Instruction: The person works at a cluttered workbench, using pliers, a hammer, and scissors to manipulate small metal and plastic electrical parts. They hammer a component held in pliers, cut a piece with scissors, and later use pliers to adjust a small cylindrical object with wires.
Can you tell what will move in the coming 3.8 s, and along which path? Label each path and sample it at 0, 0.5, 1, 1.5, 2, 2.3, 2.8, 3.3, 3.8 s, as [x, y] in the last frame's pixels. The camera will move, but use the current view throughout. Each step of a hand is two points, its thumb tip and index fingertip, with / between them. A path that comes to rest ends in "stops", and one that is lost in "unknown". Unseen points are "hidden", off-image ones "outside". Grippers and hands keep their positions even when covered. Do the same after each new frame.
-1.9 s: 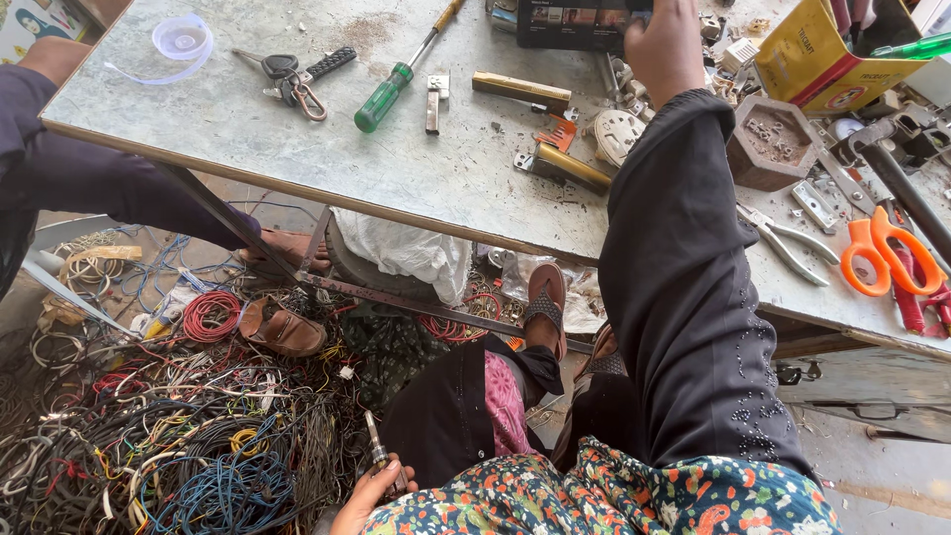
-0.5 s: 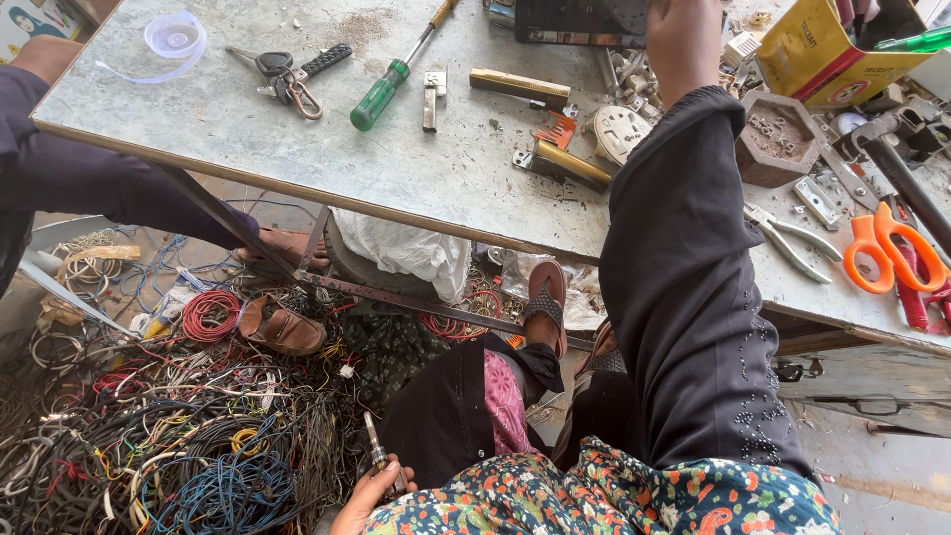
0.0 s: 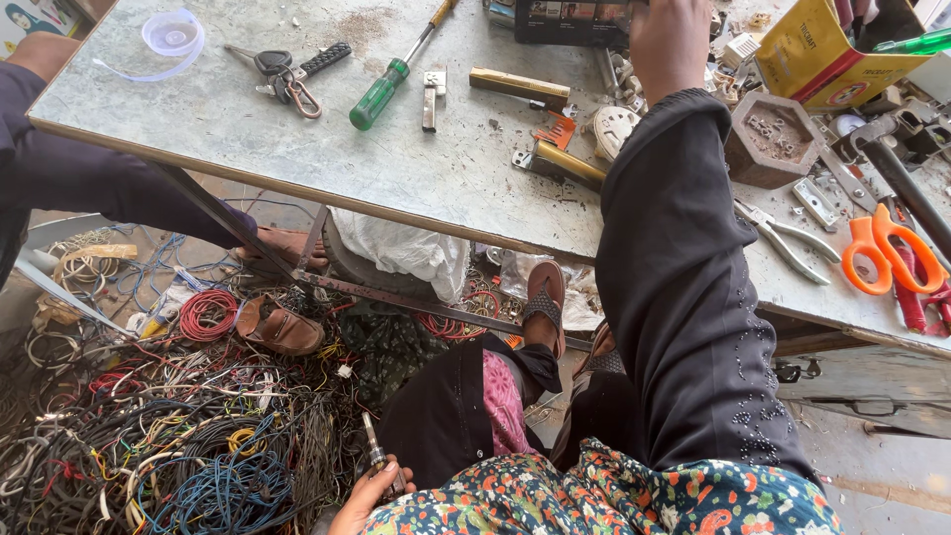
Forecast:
black smartphone: [580, 15] [580, 15] [580, 15] [580, 15] [580, 15] [580, 15] [582, 13] [577, 12] [541, 17]

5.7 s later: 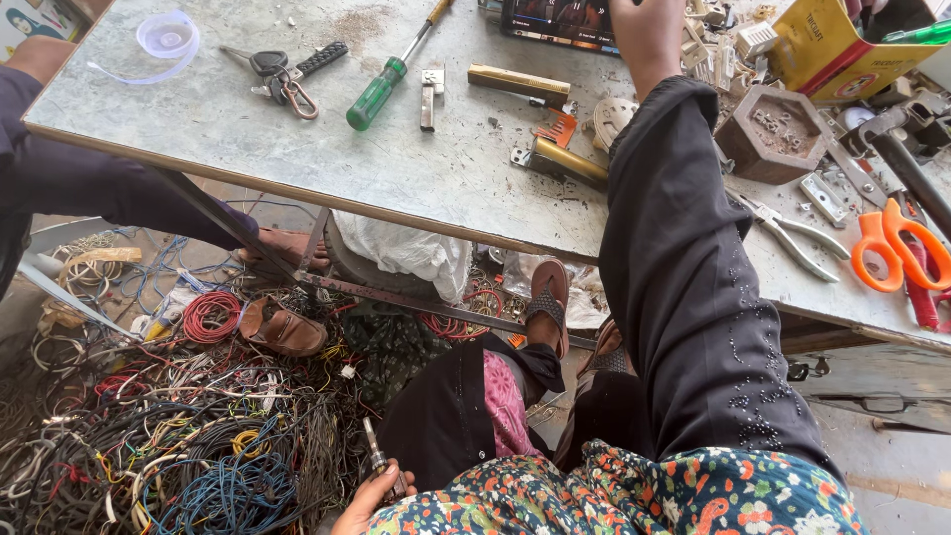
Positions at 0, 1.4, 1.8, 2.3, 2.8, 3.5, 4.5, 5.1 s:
small motor armature with metal shaft: [379, 464] [382, 460] [416, 432] [432, 470] [408, 449] [412, 442] [409, 451] [449, 465]
black smartphone: [569, 18] [625, 73] stops
silver metal pliers: [788, 230] [788, 230] [788, 230] [788, 230] [788, 230] [788, 230] hidden [824, 222]
left hand: [388, 464]/[396, 464] [392, 459]/[398, 456] [423, 439]/[428, 424] [440, 475]/[449, 469] [418, 452]/[425, 446] [422, 443]/[429, 442] [418, 455]/[426, 450] [461, 476]/[460, 458]
right hand: outside outside [667, 133]/[679, 111] [643, 117]/[625, 96] [608, 63]/[588, 51] [625, 58]/[599, 39] [760, 187]/[759, 174] [839, 231]/[832, 220]

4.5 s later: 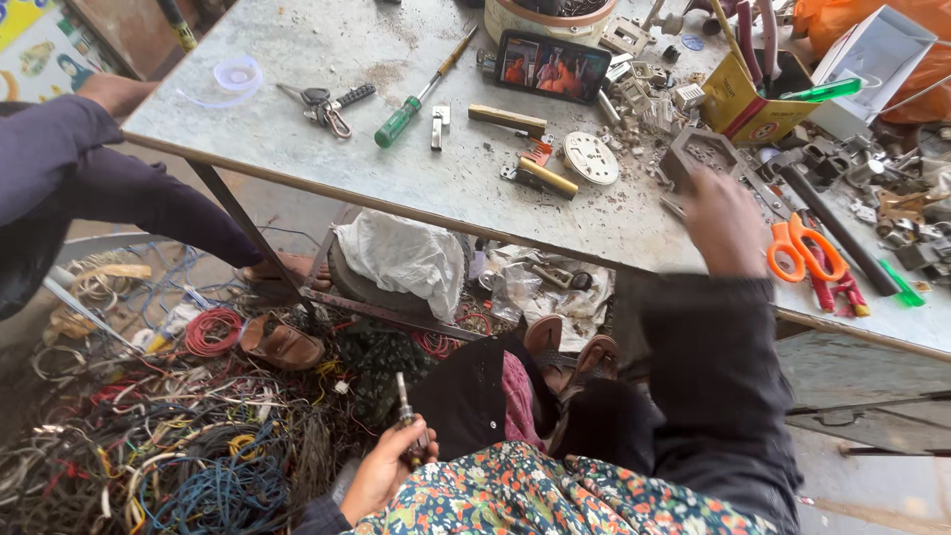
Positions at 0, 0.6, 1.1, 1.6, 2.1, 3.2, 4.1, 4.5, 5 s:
small motor armature with metal shaft: [407, 421] [445, 422] [485, 420] [537, 424] [561, 411] [556, 450] [553, 446] [554, 443] [551, 434]
silver metal pliers: hidden [738, 220] [739, 429] [625, 525] [617, 495] [625, 504] [615, 495] [616, 493] [620, 485]
left hand: [416, 421]/[422, 422] [455, 429]/[454, 420] [490, 432]/[498, 414] [508, 401]/[554, 413] [540, 386]/[582, 392] [563, 504]/[572, 427] [566, 482]/[572, 429] [563, 467]/[571, 427] [562, 484]/[572, 414]
right hand: [690, 193]/[689, 184] [752, 227]/[746, 218] [717, 422]/[711, 386] outside/[594, 483] outside/[590, 469] outside/[595, 480] outside/[586, 470] stops

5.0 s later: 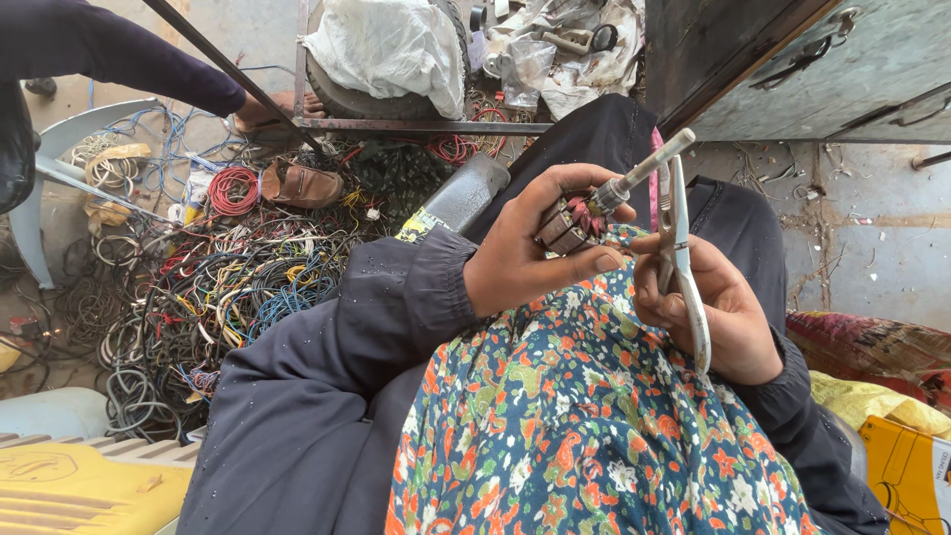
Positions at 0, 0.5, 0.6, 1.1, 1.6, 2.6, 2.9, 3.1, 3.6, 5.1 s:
small motor armature with metal shaft: [588, 210] [584, 191] [585, 190] [601, 195] [619, 196] [626, 205] [621, 159] [606, 160] [596, 176] [597, 209]
silver metal pliers: [681, 253] [679, 283] [678, 285] [657, 298] [653, 304] [659, 310] [675, 294] [679, 283] [682, 291] [665, 313]
left hand: [610, 262]/[613, 180] [613, 237]/[599, 165] [613, 234]/[599, 163] [616, 224]/[617, 164] [628, 232]/[635, 155] [630, 246]/[647, 156] [602, 179]/[629, 124] [584, 153]/[618, 146] [592, 189]/[607, 151] [583, 180]/[619, 177]
right hand: [669, 305]/[640, 244] [668, 325]/[637, 268] [667, 327]/[636, 271] [648, 341]/[621, 285] [643, 343]/[618, 285] [656, 342]/[620, 287] [668, 332]/[633, 276] [672, 321]/[636, 265] [677, 329]/[638, 272] [663, 348]/[623, 291]

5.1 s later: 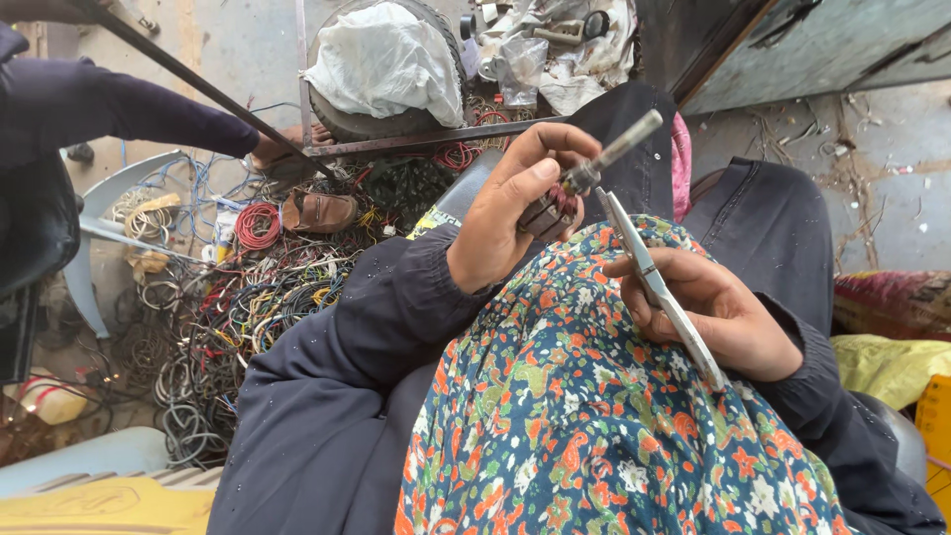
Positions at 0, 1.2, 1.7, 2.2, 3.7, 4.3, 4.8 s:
small motor armature with metal shaft: [568, 189] [580, 194] [579, 191] [578, 188] [585, 204] [587, 192] [577, 184]
silver metal pliers: [657, 287] [640, 294] [636, 297] [628, 296] [628, 278] [630, 282] [617, 290]
left hand: [547, 161]/[587, 153] [574, 147]/[600, 169] [565, 164]/[592, 170] [568, 170]/[587, 168] [572, 134]/[625, 191] [581, 147]/[623, 167] [570, 149]/[608, 154]
right hand: [657, 323]/[613, 269] [645, 329]/[601, 279] [645, 326]/[601, 279] [639, 324]/[605, 273] [621, 320]/[599, 265] [624, 319]/[596, 270] [615, 332]/[591, 279]

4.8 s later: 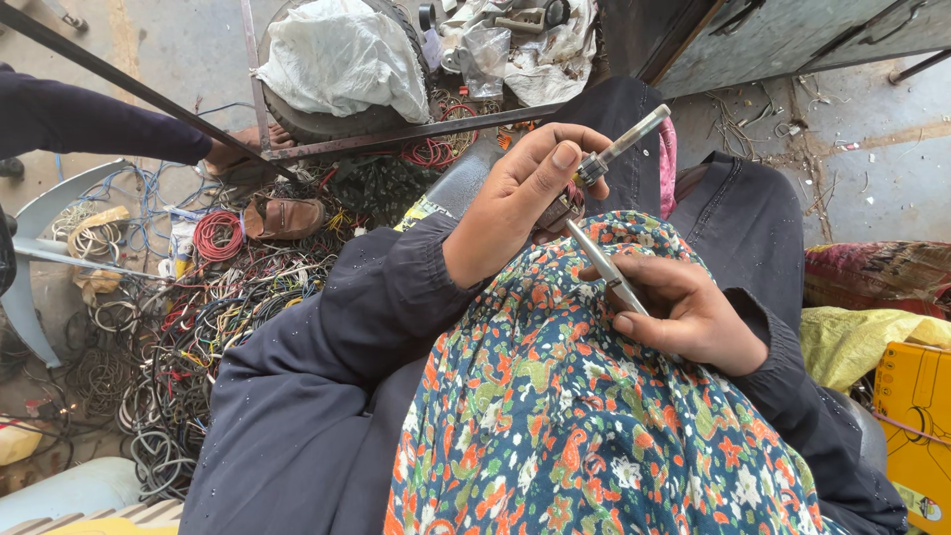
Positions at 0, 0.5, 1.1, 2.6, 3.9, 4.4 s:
small motor armature with metal shaft: [575, 183] [556, 190] [536, 186] [542, 181] [613, 206] [610, 218]
silver metal pliers: [617, 285] [594, 288] [578, 293] [630, 261] [674, 296] [667, 317]
left hand: [567, 149]/[604, 150] [536, 155]/[581, 150] [494, 146]/[554, 142] [517, 145]/[570, 143] [596, 256]/[630, 156] [593, 267]/[627, 170]
right hand: [618, 328]/[590, 275] [605, 332]/[582, 275] [599, 333]/[574, 282] [640, 296]/[598, 255] [683, 326]/[640, 276] [678, 323]/[657, 310]

